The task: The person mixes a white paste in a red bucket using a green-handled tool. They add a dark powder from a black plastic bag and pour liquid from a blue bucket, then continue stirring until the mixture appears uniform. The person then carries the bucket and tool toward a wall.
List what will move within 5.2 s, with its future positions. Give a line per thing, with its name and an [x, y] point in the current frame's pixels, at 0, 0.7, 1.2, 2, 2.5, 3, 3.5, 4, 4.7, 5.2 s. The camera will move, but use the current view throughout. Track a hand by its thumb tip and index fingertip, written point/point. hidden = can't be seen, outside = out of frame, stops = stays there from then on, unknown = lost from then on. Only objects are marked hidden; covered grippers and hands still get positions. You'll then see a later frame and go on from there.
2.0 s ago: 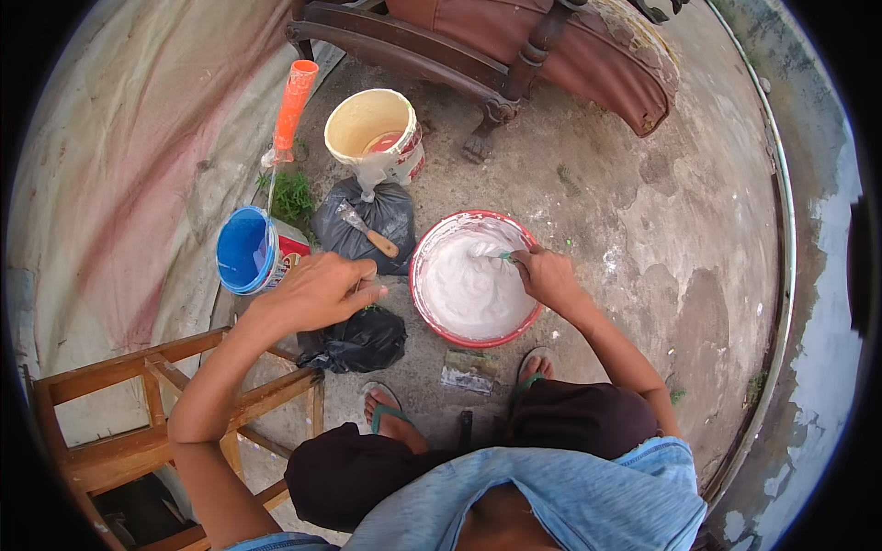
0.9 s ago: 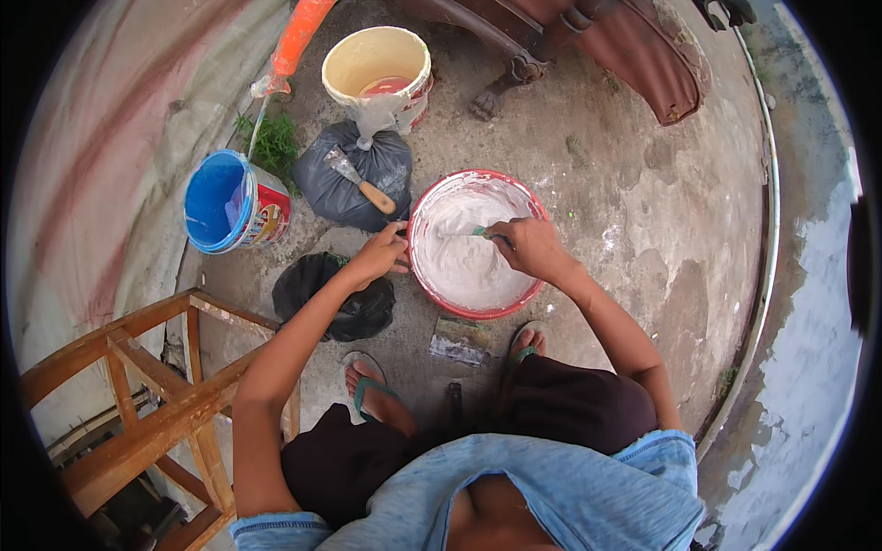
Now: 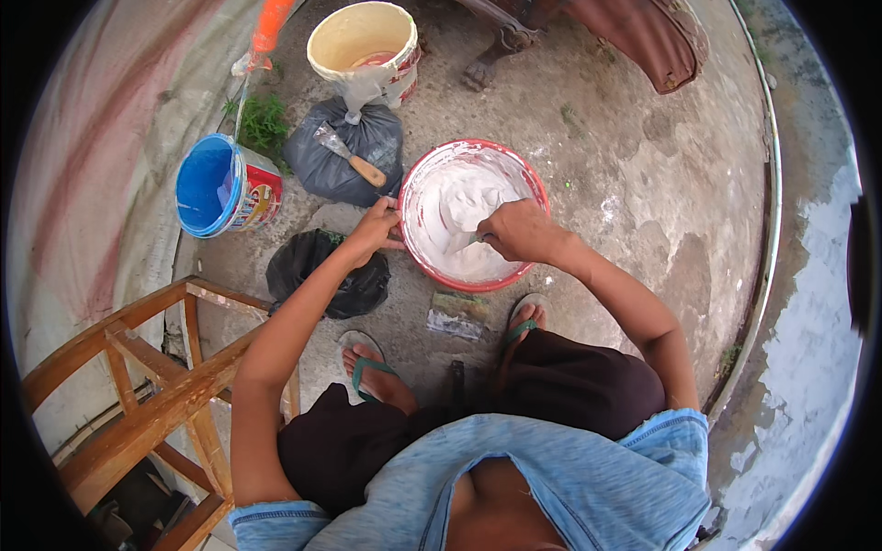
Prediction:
red bucket of white paste: [473, 215] [487, 211] [495, 208] [495, 221] [486, 220] [497, 223] [502, 222] [500, 232] [494, 236] [495, 237]
green-handled putty knife: [473, 238] [479, 185] [484, 185] [501, 268] [546, 239] [559, 182] [565, 172] [560, 254] [563, 245] [569, 240]
left hand: [401, 210]/[404, 210] [415, 194]/[422, 195] [434, 175]/[434, 182] [439, 214]/[436, 208] [431, 225]/[429, 219] [449, 225]/[445, 211] [452, 223]/[446, 208] [451, 245]/[444, 229] [447, 267]/[442, 246] [450, 268]/[446, 246]
right hand: [493, 237]/[487, 236] [499, 197]/[498, 192] [512, 195]/[508, 191] [515, 266]/[510, 283] [555, 258]/[559, 248] [580, 195]/[581, 186] [579, 181]/[580, 172] [577, 268]/[580, 269] [584, 255]/[588, 253] [585, 257]/[591, 255]

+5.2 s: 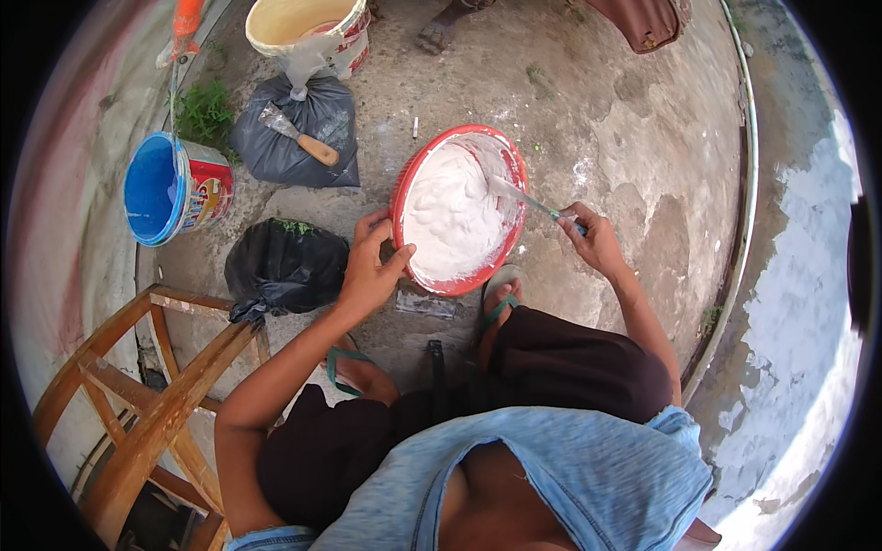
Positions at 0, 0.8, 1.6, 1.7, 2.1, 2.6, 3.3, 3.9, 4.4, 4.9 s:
red bucket of white paste: [460, 209] [458, 214] [433, 204] [435, 208] [433, 202] [437, 194] [433, 197] [438, 193] [440, 194] [434, 204]
green-handled putty knife: [540, 207] [498, 279] [465, 252] [488, 236] [428, 200] [412, 183] [437, 188] [434, 166] [445, 152] [508, 219]
left hand: [414, 247]/[408, 223] [419, 258]/[411, 232] [365, 232]/[364, 232] [364, 233]/[362, 230] [364, 226]/[362, 217] [366, 201]/[362, 183] [362, 206]/[357, 184] [375, 200]/[365, 174] [379, 200]/[370, 177] [367, 225]/[372, 228]
right hand: [559, 223]/[565, 221] [512, 283]/[511, 288] [480, 256]/[484, 246] [499, 243]/[505, 233] [452, 217]/[449, 209] [449, 194]/[419, 183] [472, 198]/[454, 190] [459, 179]/[451, 168] [473, 161]/[465, 152] [526, 222]/[525, 223]

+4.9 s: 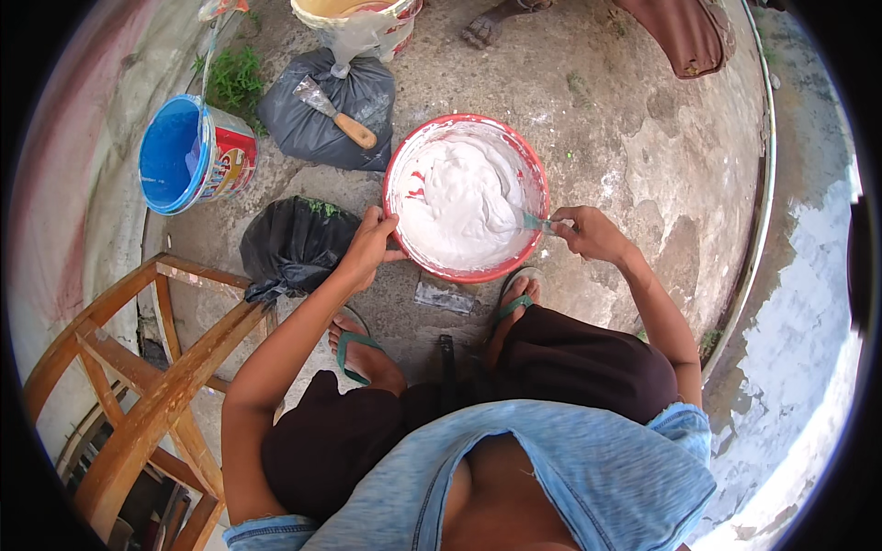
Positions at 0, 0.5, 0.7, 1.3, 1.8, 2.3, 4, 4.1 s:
red bucket of white paste: [466, 198] [469, 200] [479, 199] [475, 201] [490, 191] [469, 159] [480, 182] [480, 182]
green-handled putty knife: [536, 222] [519, 188] [493, 218] [474, 227] [522, 150] [517, 215] [501, 230] [501, 230]
left hand: [396, 212]/[399, 215] [402, 228]/[407, 224] [420, 236]/[422, 229] [402, 193]/[407, 193] [428, 166]/[428, 175] [406, 167]/[411, 163] [287, 288]/[278, 262] [285, 288]/[277, 263]
right hand: [554, 227]/[552, 228] [532, 203]/[531, 189] [508, 239]/[508, 225] [496, 239]/[489, 229] [551, 163]/[540, 148] [530, 218]/[522, 227] [327, 286]/[327, 249] [321, 283]/[323, 249]

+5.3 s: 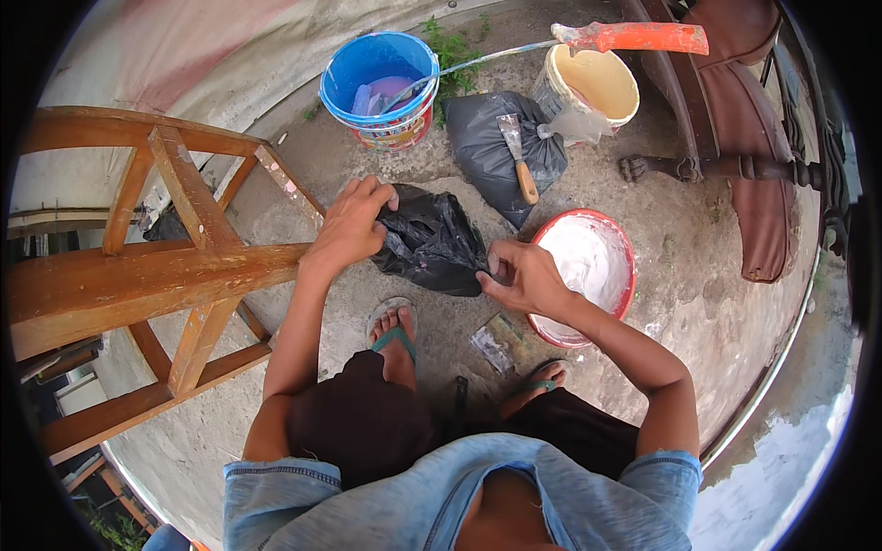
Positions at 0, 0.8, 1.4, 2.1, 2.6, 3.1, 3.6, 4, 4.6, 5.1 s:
black plastic bag of powder: [429, 241] [430, 251] [382, 264] [544, 333] [717, 369] [644, 369] [631, 355] [626, 359] [627, 360] [624, 380]
left hand: [378, 228]/[391, 210] [415, 199]/[413, 189] [436, 231]/[435, 216] [510, 161]/[520, 210] [685, 366]/[715, 311] [623, 398]/[639, 363] [618, 371]/[627, 374] [617, 366]/[622, 380] [616, 371]/[623, 376] [606, 406]/[622, 387]
right hand: [486, 277]/[496, 266] [498, 230]/[503, 239] [438, 273]/[424, 246] [719, 431]/[658, 361] [803, 402]/[800, 364] [676, 299]/[673, 298] [618, 257]/[613, 257] [613, 258]/[612, 258] [635, 268]/[630, 271] [665, 333]/[668, 340]

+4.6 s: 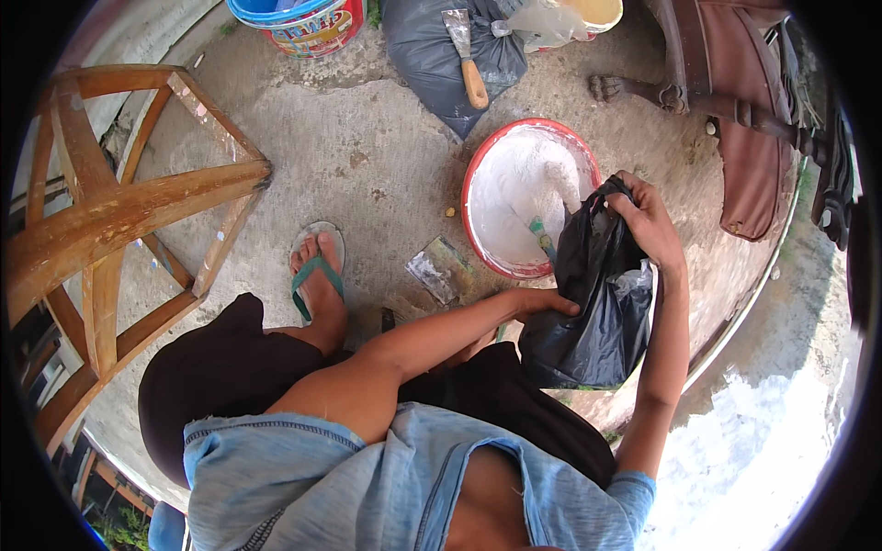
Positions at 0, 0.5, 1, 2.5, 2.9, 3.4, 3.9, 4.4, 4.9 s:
red bucket of white paste: [531, 197] [531, 197] [531, 197] [531, 197] [531, 197] [531, 197] [537, 200] [551, 198] [559, 202]
green-handled putty knife: [540, 234] [540, 234] [540, 234] [540, 234] [536, 230] [593, 207] [539, 260] [588, 173] [545, 262]
black plastic bag of powder: [590, 300] [586, 324] [641, 350] [400, 141] [430, 134] stops
left hand: [576, 311]/[582, 316] [564, 352]/[582, 329] [611, 339]/[679, 253] [353, 80]/[357, 49] [340, 54]/[359, 37] [444, 222]/[432, 214] [458, 182]/[455, 183] [484, 173]/[481, 161] [493, 174]/[486, 172]
right hand: [608, 197]/[600, 199] [644, 281]/[645, 289] [719, 451]/[718, 433] [513, 162]/[531, 153] [534, 248]/[549, 243] [587, 234]/[591, 221] [547, 265]/[551, 261] [601, 199]/[598, 187] [557, 268]/[550, 270]

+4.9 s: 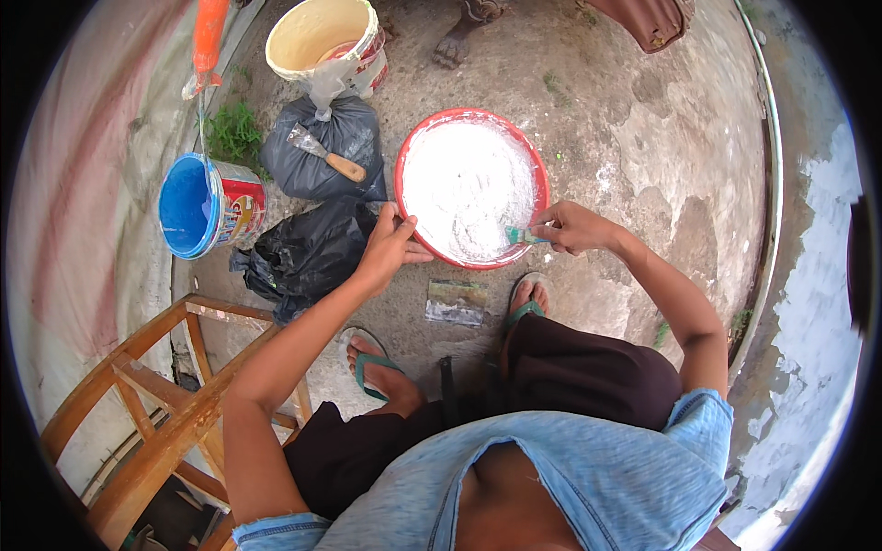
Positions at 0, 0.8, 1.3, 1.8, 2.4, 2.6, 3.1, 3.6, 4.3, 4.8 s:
green-handled putty knife: [521, 236] [523, 187] [461, 199] [515, 139] [511, 244] [481, 214] [496, 219] [476, 177] [501, 140] [541, 221]
left hand: [413, 213]/[413, 213] [410, 228]/[409, 224] [412, 214]/[411, 211] [416, 214]/[415, 208] [420, 225]/[418, 219] [411, 235]/[410, 229] [403, 235]/[403, 231] [411, 222]/[412, 217] [410, 209]/[409, 203] [420, 206]/[416, 206]
right hand: [535, 231]/[536, 236] [535, 194]/[541, 190] [484, 211]/[479, 203] [532, 146]/[524, 136] [524, 245]/[523, 250] [494, 214]/[494, 218] [504, 217]/[512, 214] [483, 191]/[485, 182] [527, 146]/[515, 139] [555, 230]/[557, 226]

